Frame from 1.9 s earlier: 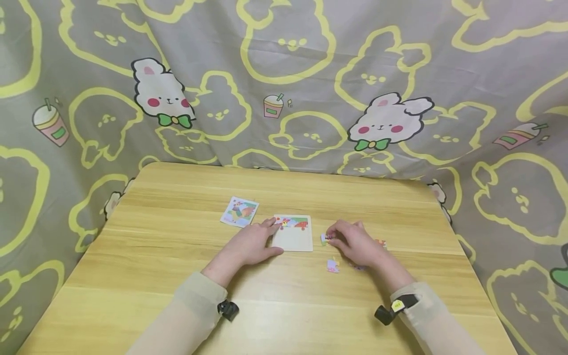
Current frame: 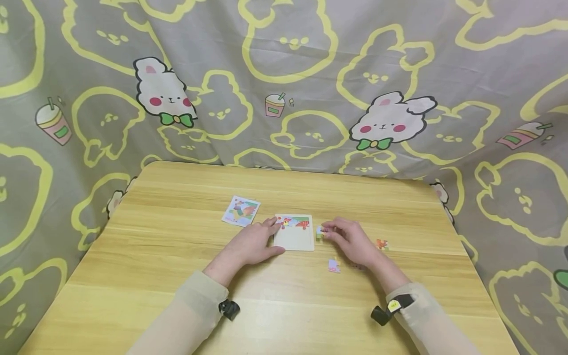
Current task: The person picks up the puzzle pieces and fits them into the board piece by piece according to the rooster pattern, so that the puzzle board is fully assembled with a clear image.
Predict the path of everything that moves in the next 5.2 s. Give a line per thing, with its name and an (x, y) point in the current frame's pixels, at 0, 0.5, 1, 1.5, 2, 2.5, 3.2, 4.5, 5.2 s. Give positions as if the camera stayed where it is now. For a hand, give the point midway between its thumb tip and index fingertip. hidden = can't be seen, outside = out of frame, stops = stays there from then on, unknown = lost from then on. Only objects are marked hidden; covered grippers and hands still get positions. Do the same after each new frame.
blue, maroon and yellow puzzle piece: (320, 233) (302, 232) (286, 228) (281, 230) (280, 230) (280, 230) stops
right hand: (323, 233) (304, 231) (287, 228) (284, 230) (282, 229) (283, 231) (284, 232) (286, 229) (313, 229)

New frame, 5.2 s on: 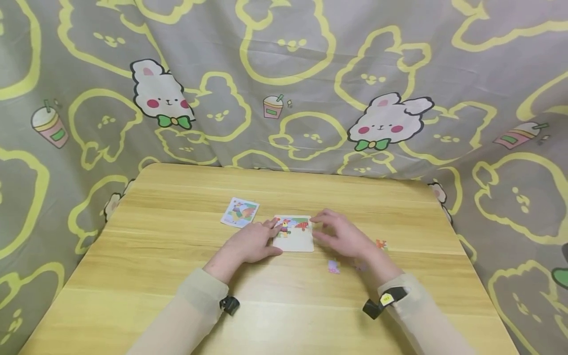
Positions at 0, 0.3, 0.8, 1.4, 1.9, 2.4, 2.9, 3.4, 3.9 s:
green and multicolored puzzle piece: (352, 240) (352, 240) (352, 240) (352, 240) (353, 238) (351, 237) (349, 234) (337, 230) (314, 229)
right hand: (312, 230) (325, 228) (347, 232) (356, 241) (353, 241) (352, 239) (352, 237) (338, 230) (316, 229)

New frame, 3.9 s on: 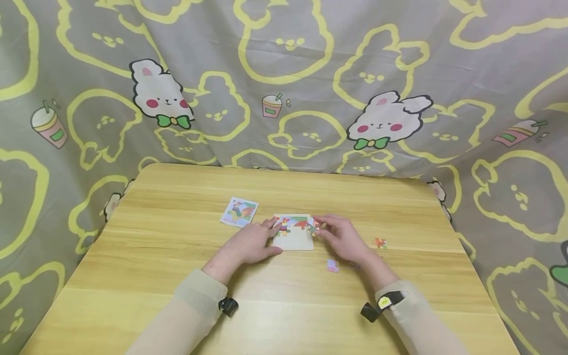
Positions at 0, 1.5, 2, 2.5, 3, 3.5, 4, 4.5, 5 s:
green and multicolored puzzle piece: (313, 228) (290, 230) stops
right hand: (315, 228) (290, 231) stops

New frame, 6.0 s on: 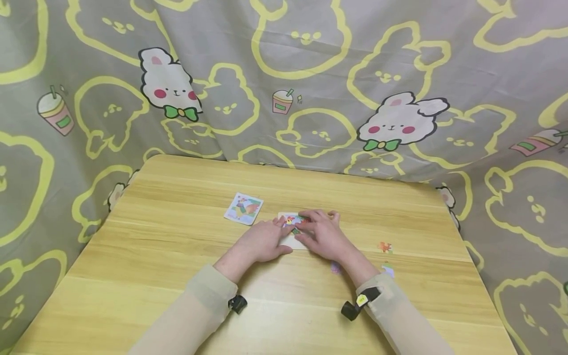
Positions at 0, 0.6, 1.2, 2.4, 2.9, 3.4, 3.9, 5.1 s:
right hand: (296, 232) (304, 221) (306, 222) (306, 222) (306, 222) (307, 221) (328, 228) (383, 245)

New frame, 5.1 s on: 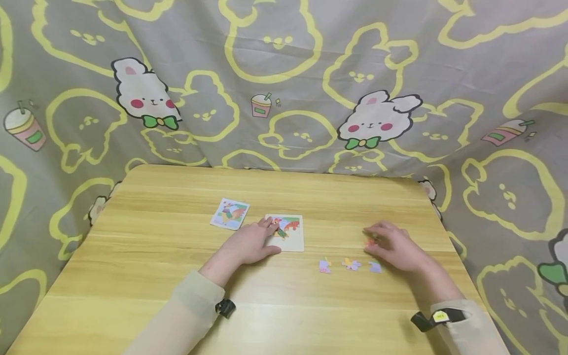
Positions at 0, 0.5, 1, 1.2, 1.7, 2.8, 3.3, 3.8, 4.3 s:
orange puzzle piece: (372, 243) (373, 244) (372, 243) (371, 244) (369, 243) (343, 225) (327, 224) (307, 227) (293, 233)
right hand: (367, 241) (374, 248) (377, 247) (377, 248) (374, 243) (346, 226) (330, 226) (310, 228) (297, 233)

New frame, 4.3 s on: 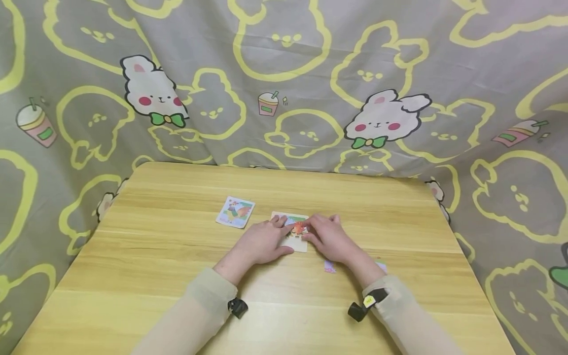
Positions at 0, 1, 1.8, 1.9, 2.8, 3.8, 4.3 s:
left hand: (295, 238) (297, 239) (297, 240) (297, 239) (289, 237) (277, 241) (277, 241)
right hand: (303, 232) (301, 231) (301, 232) (300, 232) (300, 229) (326, 262) (330, 264)

